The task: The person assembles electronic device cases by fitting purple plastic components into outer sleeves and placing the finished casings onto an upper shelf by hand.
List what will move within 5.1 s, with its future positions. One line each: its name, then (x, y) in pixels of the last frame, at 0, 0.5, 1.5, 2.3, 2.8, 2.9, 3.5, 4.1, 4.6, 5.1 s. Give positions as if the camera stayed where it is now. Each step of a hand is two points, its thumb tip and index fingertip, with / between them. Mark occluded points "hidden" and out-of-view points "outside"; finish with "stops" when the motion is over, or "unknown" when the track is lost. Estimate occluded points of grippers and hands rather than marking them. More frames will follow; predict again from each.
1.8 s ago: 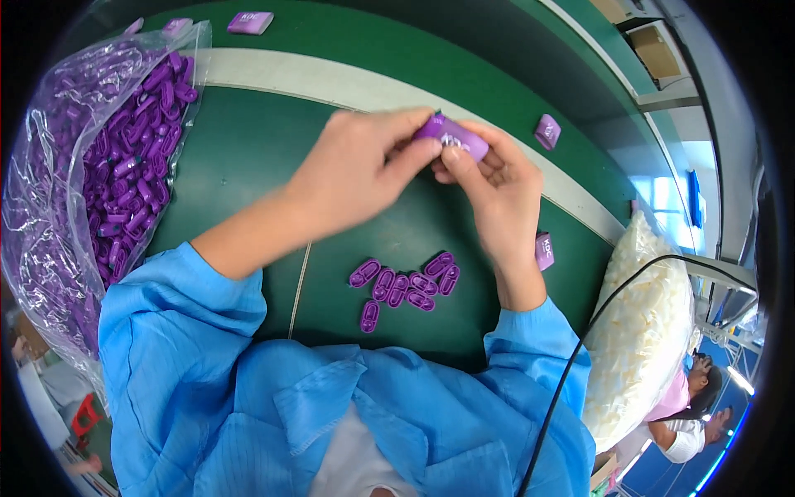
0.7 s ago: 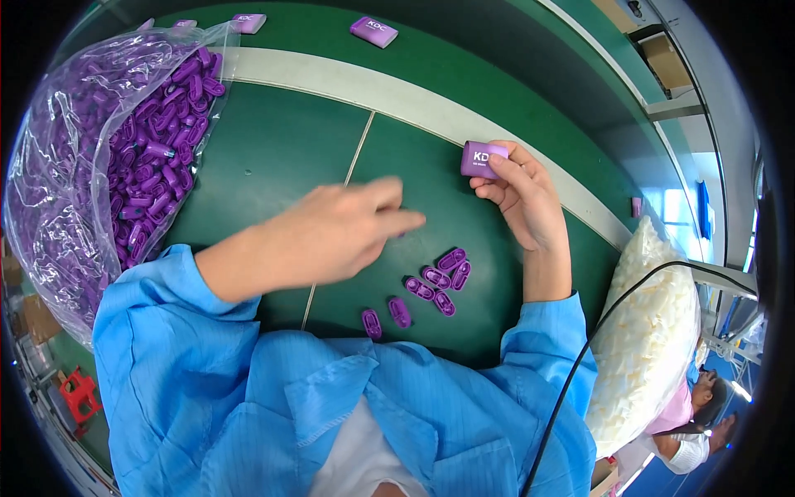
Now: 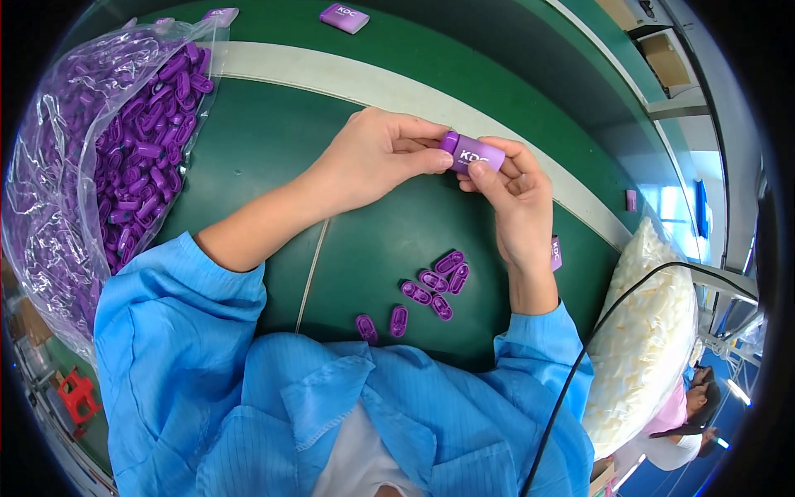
purple KDC sleeve: (478, 157) (476, 158) (465, 84) (304, 9) stops
purple KDC sleeve: (555, 252) (555, 252) hidden (520, 191) (521, 191) (519, 191) (486, 164) (481, 171) (473, 170) (474, 88)
purple oval cap: (448, 143) (451, 146) (432, 65) hidden hidden hidden hidden hidden hidden hidden
purple oval cap: hidden hidden hidden (440, 257) (447, 171) (445, 165) (439, 140) (448, 158) (453, 150) (437, 78)
left hand: (440, 159)/(453, 134) (442, 158)/(452, 137) (438, 81)/(431, 62) (423, 259)/(445, 252) (445, 186)/(458, 167) (443, 179)/(453, 158) (435, 158)/(446, 139) (443, 184)/(454, 152) (429, 190)/(444, 132) (447, 95)/(449, 76)
right hand: (472, 164)/(474, 142) (471, 169)/(477, 145) (498, 126)/(513, 109) (523, 162)/(535, 150) (502, 200)/(519, 173) (498, 195)/(518, 172) (464, 181)/(465, 161) (460, 187)/(459, 167) (451, 173)/(457, 160) (560, 132)/(506, 134)

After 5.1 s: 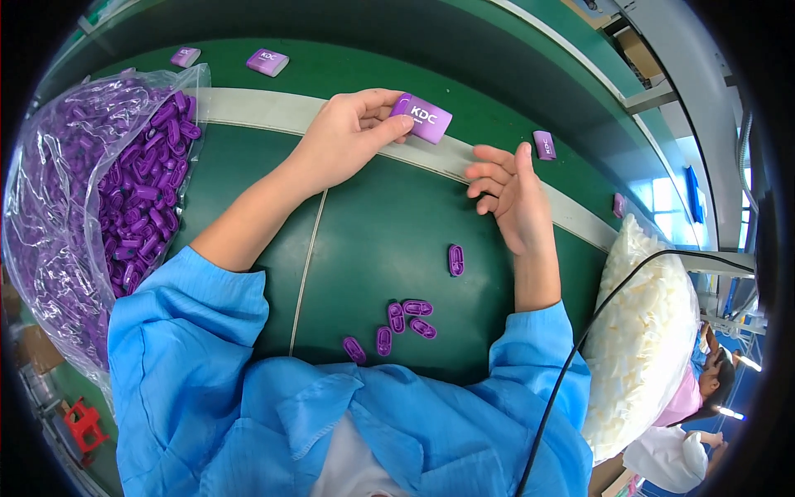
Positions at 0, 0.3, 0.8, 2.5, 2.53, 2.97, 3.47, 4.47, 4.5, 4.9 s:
purple KDC sleeve: (424, 118) (410, 100) (264, 70) stops
purple KDC sleeve: (544, 145) (544, 145) (544, 145) (443, 180) (446, 180) (442, 179) (448, 180) (409, 184) (413, 184) (431, 180)
purple oval cap: (401, 108) (389, 92) hidden hidden hidden hidden hidden hidden hidden hidden
handful of purple oval caps: hidden hidden hidden (179, 116) (182, 112) (261, 161) (347, 231) stops
purple oval cap: hidden hidden hidden hidden hidden hidden hidden (398, 134) (399, 134) (406, 153)
left hand: (411, 124)/(414, 105) (397, 106)/(396, 79) (396, 347)/(440, 305) (202, 110)/(181, 90) (202, 102)/(181, 80) (276, 165)/(261, 147) (363, 168)/(365, 145) (400, 146)/(406, 135) (399, 144)/(406, 133) (402, 166)/(410, 147)
right hand: (525, 144)/(475, 153) (515, 151)/(502, 187) (604, 157)/(538, 128) (447, 161)/(450, 164) (447, 161)/(449, 163) (446, 164)/(447, 162) (449, 172)/(445, 167) (422, 181)/(422, 159) (421, 187)/(422, 165) (430, 182)/(429, 160)

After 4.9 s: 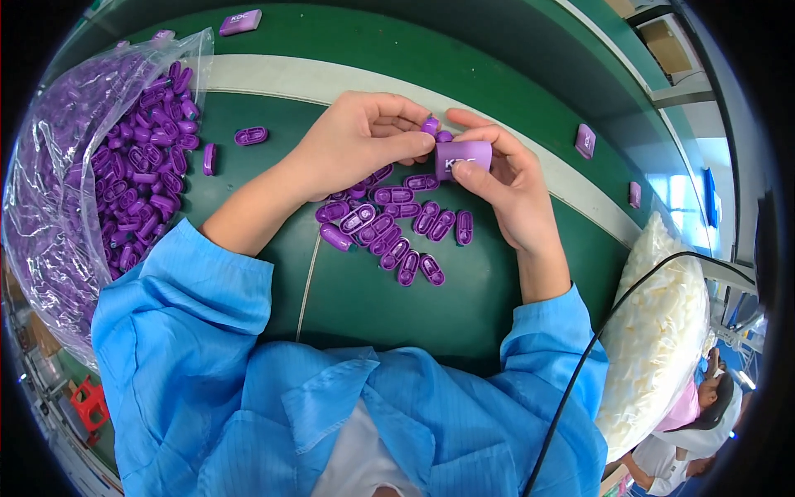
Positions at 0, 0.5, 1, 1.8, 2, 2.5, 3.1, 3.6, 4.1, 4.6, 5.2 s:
purple KDC sleeve: (463, 159) (457, 170) (448, 189) (457, 127) (460, 126) (455, 129) (450, 133) (357, 31) (324, 29) stops
purple KDC sleeve: (585, 140) (585, 140) (585, 140) (585, 140) (585, 140) (585, 140) (585, 140) (492, 86) (471, 66) (460, 117) (448, 130)
purple oval cap: (430, 127) (424, 119) (397, 98) (429, 113) (434, 119) (431, 117) (429, 119) hidden hidden hidden hidden
purple oval cap: hidden hidden hidden hidden hidden hidden hidden (426, 125) (437, 122) (418, 106) (425, 119)
left hand: (424, 141)/(434, 121) (415, 138)/(425, 113) (398, 115)/(405, 90) (421, 131)/(428, 106) (422, 134)/(431, 108) (424, 135)/(431, 104) (415, 155)/(417, 98) (351, 18)/(337, 8) (438, 128)/(429, 114) (412, 117)/(422, 105) (412, 134)/(420, 110)
right hand: (456, 161)/(455, 136) (454, 181)/(451, 148) (448, 207)/(447, 182) (448, 139)/(454, 117) (452, 137)/(458, 117) (448, 143)/(454, 119) (442, 140)/(450, 116) (484, 58)/(520, 71) (463, 67)/(491, 68) (455, 115)/(452, 98) (446, 137)/(440, 108)

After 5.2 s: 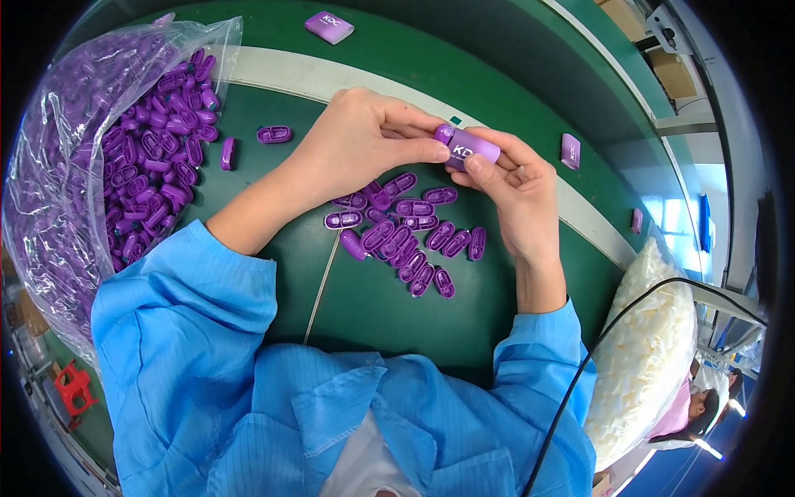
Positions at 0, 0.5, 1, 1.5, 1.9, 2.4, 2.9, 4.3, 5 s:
purple KDC sleeve: (472, 150) (480, 146) (474, 151) (468, 148) (465, 150) (468, 151) (460, 157) (419, 191) (416, 214)
purple oval cap: (443, 134) (445, 118) (441, 134) (450, 137) (455, 140) (441, 138) (445, 141) (405, 189) hidden
left hand: (436, 150)/(445, 127) (434, 127)/(448, 108) (438, 154)/(443, 140) (440, 159)/(442, 127) (443, 171)/(444, 125) (441, 161)/(454, 113) (433, 168)/(438, 128) (424, 61)/(501, 130) (425, 83)/(479, 173)
right hand: (469, 156)/(464, 127) (477, 149)/(469, 125) (468, 162)/(465, 132) (464, 162)/(467, 132) (463, 164)/(471, 137) (465, 160)/(466, 132) (457, 167)/(462, 140) (428, 185)/(417, 175) (396, 217)/(417, 190)

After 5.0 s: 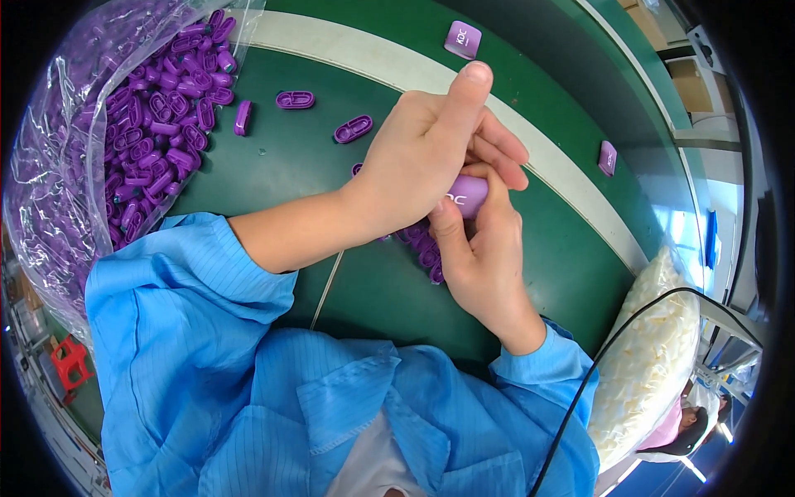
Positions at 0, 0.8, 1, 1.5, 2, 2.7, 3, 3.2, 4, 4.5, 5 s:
purple KDC sleeve: (466, 195) (370, 2) outside stops
purple KDC sleeve: (463, 40) (444, 21) (488, 76) (531, 138) (538, 128) (545, 135) (543, 131) (535, 134) (527, 136) (478, 47) outside
purple KDC sleeve: (607, 158) (607, 158) (607, 158) (607, 158) (607, 158) (607, 158) (607, 158) (607, 158) (607, 158) (607, 158) (512, 81)
purple oval cap: hidden hidden hidden (443, 110) (482, 119) (472, 123) (482, 114) (483, 115) (485, 120) (451, 33) hidden
left hand: (474, 59)/(515, 162) (372, 6)/outside (344, 143)/(384, 143) (462, 89)/(467, 92) (477, 110)/(488, 104) (479, 141)/(490, 125) (483, 139)/(495, 109) (485, 135)/(497, 102) (482, 137)/(491, 105) (463, 46)/(452, 42) (398, 94)/(425, 82)
right hand: (426, 199)/(448, 172) (424, 33)/(455, 20) (470, 75)/(487, 64) (519, 138)/(505, 113) (535, 129)/(521, 108) (518, 137)/(523, 113) (521, 134)/(517, 111) (511, 140)/(509, 115) (501, 147)/(508, 121) (511, 70)/(525, 57) (500, 81)/(526, 71)

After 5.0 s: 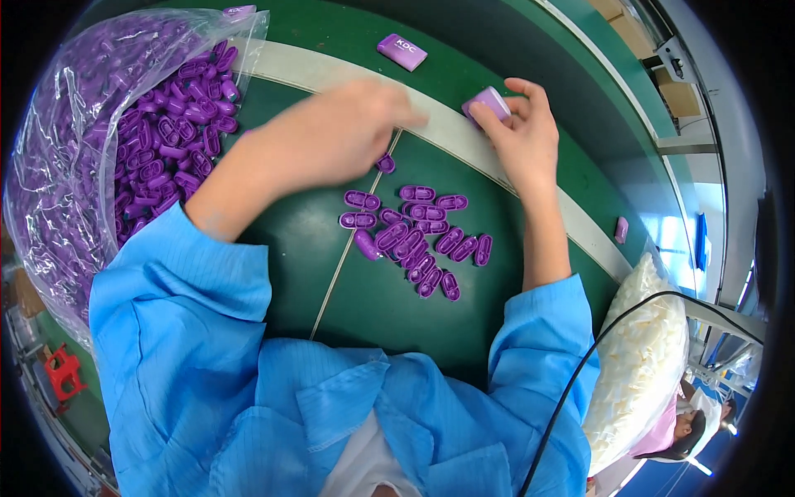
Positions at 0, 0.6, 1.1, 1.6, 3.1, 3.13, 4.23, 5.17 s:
purple KDC sleeve: (487, 108) (498, 162) (489, 166) (498, 140) (386, 39) stops
purple KDC sleeve: (621, 230) (621, 230) (621, 230) (621, 230) (497, 157) (497, 157) (487, 154) (477, 158)
purple oval cap: (385, 162) (461, 140) (460, 150) (464, 119) hidden hidden hidden hidden
left hand: (383, 123)/(409, 111) (459, 155)/(475, 126) (453, 174)/(461, 139) (466, 134)/(468, 115) (462, 150)/(468, 132) (461, 149)/(468, 130) (454, 152)/(465, 124) (444, 168)/(454, 126)
right hand: (479, 105)/(504, 94) (489, 156)/(485, 145) (476, 173)/(485, 153) (477, 146)/(485, 131) (512, 145)/(491, 142) (511, 146)/(490, 142) (493, 157)/(490, 142) (482, 164)/(487, 147)

